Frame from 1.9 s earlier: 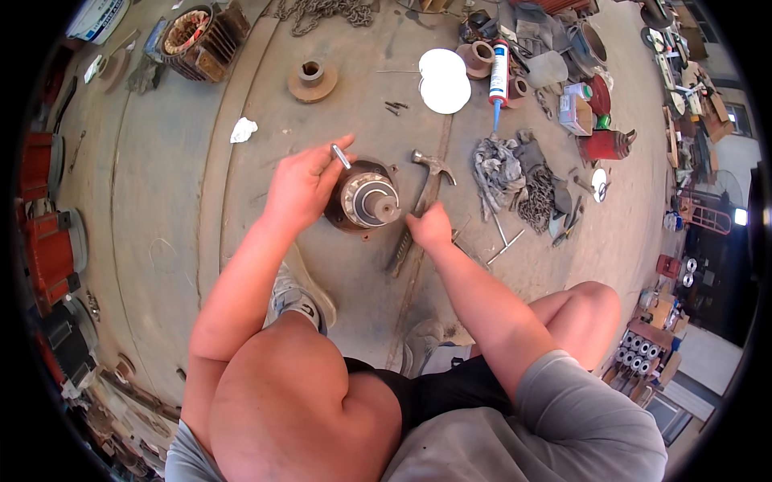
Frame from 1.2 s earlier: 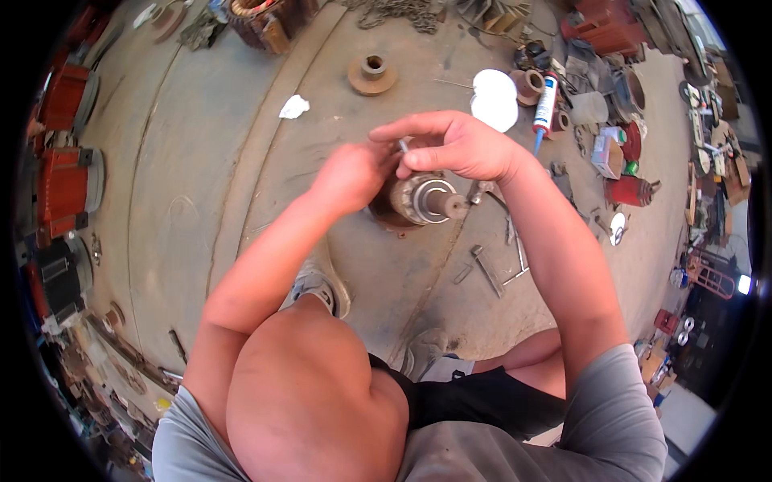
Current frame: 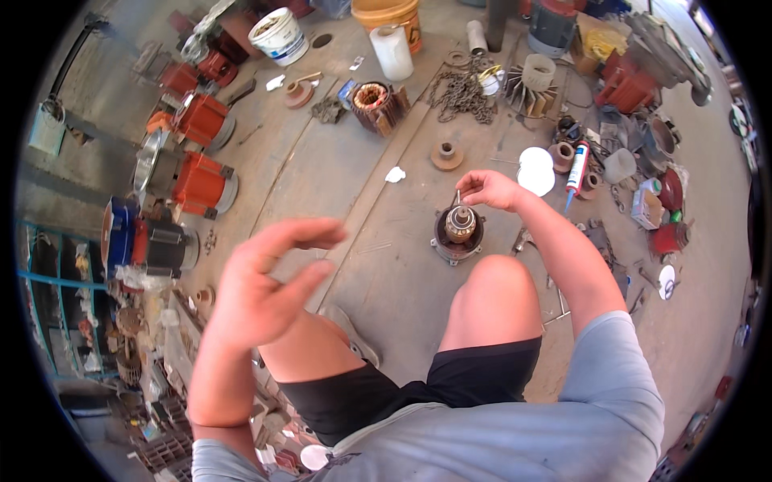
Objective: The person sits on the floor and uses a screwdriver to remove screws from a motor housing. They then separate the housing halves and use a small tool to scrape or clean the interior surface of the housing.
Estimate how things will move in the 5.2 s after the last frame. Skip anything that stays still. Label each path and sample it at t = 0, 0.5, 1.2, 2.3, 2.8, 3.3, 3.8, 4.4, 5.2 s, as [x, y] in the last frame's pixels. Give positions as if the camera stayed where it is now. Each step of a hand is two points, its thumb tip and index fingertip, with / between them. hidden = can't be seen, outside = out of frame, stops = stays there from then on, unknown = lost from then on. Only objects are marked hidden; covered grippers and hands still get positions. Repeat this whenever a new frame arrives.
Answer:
thin metal screwdriver: [460, 195] [477, 191] [504, 266] [510, 228] [508, 220] [511, 240] [514, 256] [489, 262] [487, 277]
left hand: [320, 267]/[334, 224] [381, 241]/[384, 221] [431, 255]/[456, 207] [435, 260]/[448, 222] [436, 259]/[450, 232] [436, 260]/[451, 229] [439, 262]/[451, 225] [443, 263]/[451, 224] [435, 258]/[453, 223]
right hand: [463, 201]/[454, 184] [464, 194]/[461, 187] [498, 270]/[501, 267] [468, 250]/[467, 248] [469, 253]/[466, 250] [469, 255]/[468, 250] [473, 257]/[473, 251] [492, 261]/[506, 271] [486, 271]/[487, 294]

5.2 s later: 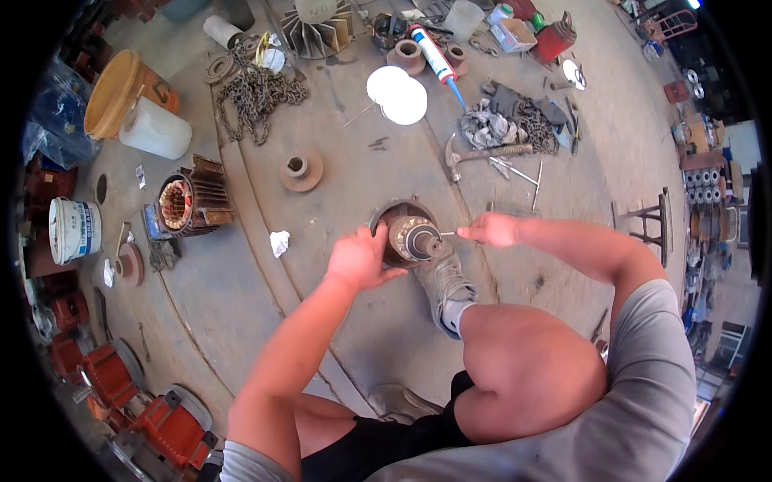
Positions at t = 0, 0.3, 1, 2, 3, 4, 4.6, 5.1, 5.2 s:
thin metal screwdriver: [458, 233] [457, 241] [453, 246] [437, 293] [367, 261] [350, 258] [368, 270] [375, 274] [378, 275]
left hand: [402, 274]/[378, 224] [402, 273]/[378, 227] [406, 273]/[378, 227] [421, 328]/[403, 304] [362, 275]/[363, 272] [346, 271]/[344, 265] [355, 308]/[362, 305] [364, 312]/[367, 309] [369, 314]/[372, 311]
right hand: [456, 231]/[471, 243] [456, 242]/[470, 259] [451, 244]/[459, 265] [443, 299]/[440, 291] [436, 204]/[433, 208] [385, 232]/[378, 227] [384, 231]/[376, 227] [391, 229]/[382, 226] [392, 230]/[384, 227]

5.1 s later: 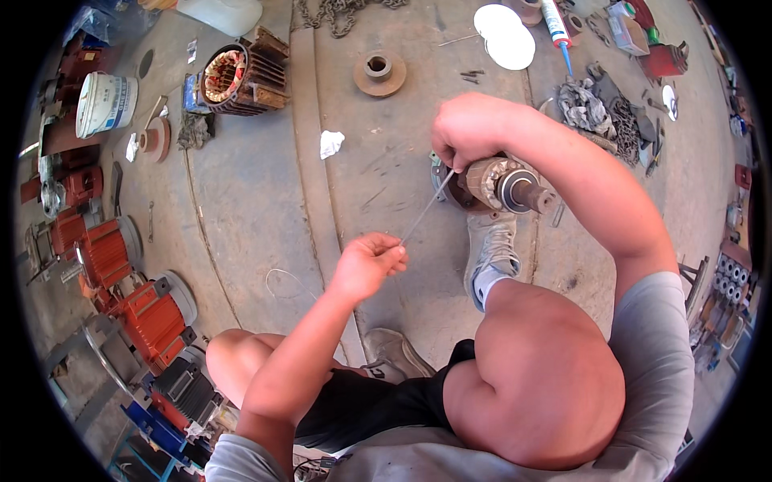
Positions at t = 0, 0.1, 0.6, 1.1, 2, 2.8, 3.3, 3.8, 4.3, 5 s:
thin metal screwdriver: [426, 210] [429, 213] [425, 207] [402, 199] [406, 168] [420, 87] [515, 52] [544, 133] [536, 106] [525, 98]
left hand: [400, 248]/[403, 245] [404, 251]/[407, 249] [406, 243]/[408, 245] [368, 219]/[367, 214] [392, 151]/[375, 155] [365, 80]/[372, 70] [514, 52]/[510, 32] [443, 201]/[448, 135] [469, 218]/[461, 151] [472, 218]/[464, 154]
right hand: [465, 167]/[456, 160] [466, 168]/[458, 163] [459, 168]/[454, 158] [437, 147]/[444, 153] [443, 145]/[444, 154] [478, 85]/[469, 90] [569, 54]/[552, 48] [537, 136]/[534, 124] [505, 160]/[497, 155] [511, 154]/[504, 152]

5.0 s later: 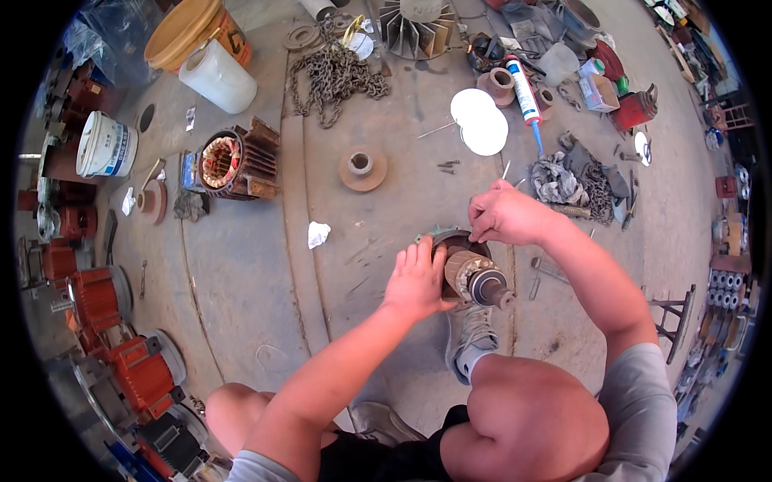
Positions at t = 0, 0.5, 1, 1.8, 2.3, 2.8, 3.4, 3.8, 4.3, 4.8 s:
thin metal screwdriver: [497, 189] [498, 191] [516, 202] [507, 222] [507, 231] [518, 208] [486, 292] [482, 288] [485, 289] [479, 292]
left hand: [451, 303]/[441, 245] [451, 303]/[443, 244] [452, 303]/[441, 244] [460, 302]/[445, 247] [456, 300]/[440, 250] [450, 299]/[441, 242] [434, 302]/[423, 284] [450, 293]/[446, 286] stops
right hand: [484, 243]/[478, 243] [487, 241]/[479, 241] [485, 246]/[483, 238] [508, 224]/[527, 211] [504, 236]/[529, 235] [522, 205]/[532, 216] [489, 293]/[508, 301] [482, 286]/[506, 290] [481, 286]/[504, 291] [481, 293]/[497, 300]

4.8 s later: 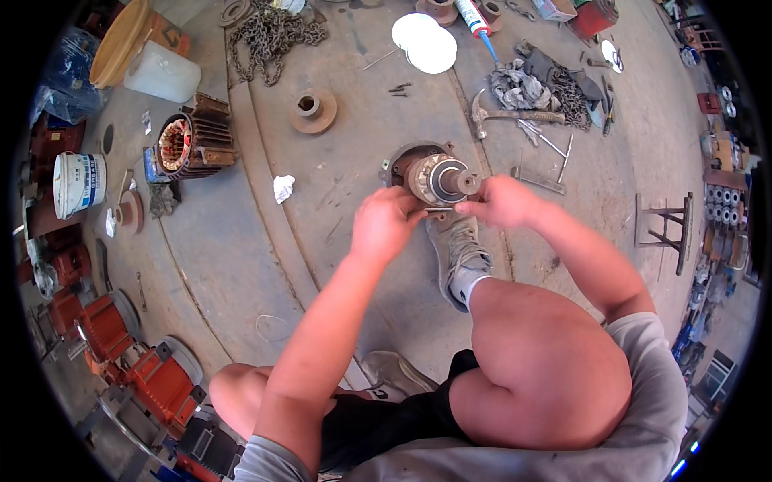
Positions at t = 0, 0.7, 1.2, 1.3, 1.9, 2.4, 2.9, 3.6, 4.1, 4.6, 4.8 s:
thin metal screwdriver: [456, 208] [451, 218] [446, 218] [446, 217] [437, 227] [433, 251] hidden hidden hidden hidden hidden
left hand: [420, 215]/[419, 206] [404, 217]/[400, 152] [411, 217]/[407, 157] [414, 217]/[404, 165] [413, 217]/[407, 172] [420, 214]/[407, 164] [385, 191]/[368, 155] [390, 153]/[378, 126] [397, 48]/[422, 56] [368, 93]/[368, 121] [390, 121]/[394, 150]
right hand: [458, 208]/[478, 215] [452, 218]/[461, 234] [445, 216]/[452, 237] [445, 213]/[452, 231] [444, 229]/[443, 239] [443, 250]/[455, 265] [534, 207]/[541, 194] [441, 65]/[396, 64] [524, 110]/[500, 84] [473, 86]/[447, 93] [441, 110]/[406, 137]

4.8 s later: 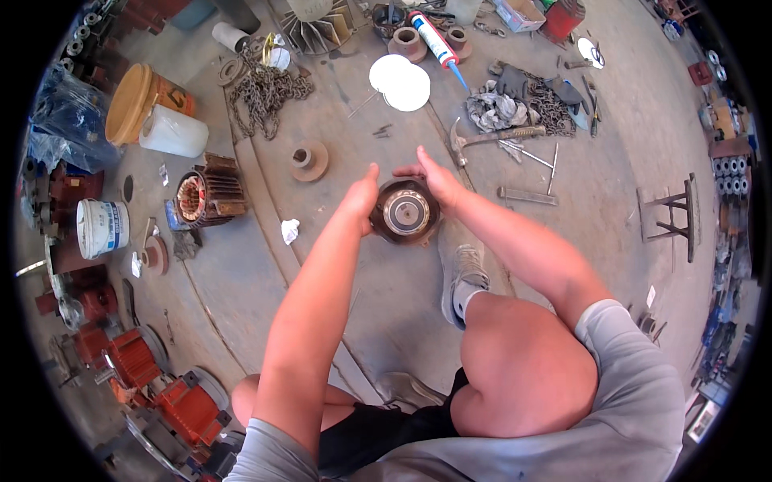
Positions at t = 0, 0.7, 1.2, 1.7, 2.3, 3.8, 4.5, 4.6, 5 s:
motor housing with rotor shaft: [407, 211] [402, 268] [401, 279] [404, 290] [391, 293] [399, 283] [328, 255] [297, 253] [194, 240]
left hand: [374, 162]/[384, 186] [383, 238]/[393, 255] [386, 252]/[393, 262] [389, 257]/[391, 261] [351, 272]/[344, 270] [360, 223]/[381, 246] [247, 273]/[290, 233] [224, 293]/[257, 230] [244, 255]/[206, 173]
right hand: [418, 144]/[393, 173] [398, 259]/[391, 249] [401, 294]/[392, 257] [415, 253]/[415, 233] [403, 265]/[415, 256] [429, 230]/[419, 256] [372, 213]/[354, 214] [361, 192]/[331, 185] [401, 6]/[319, 34]

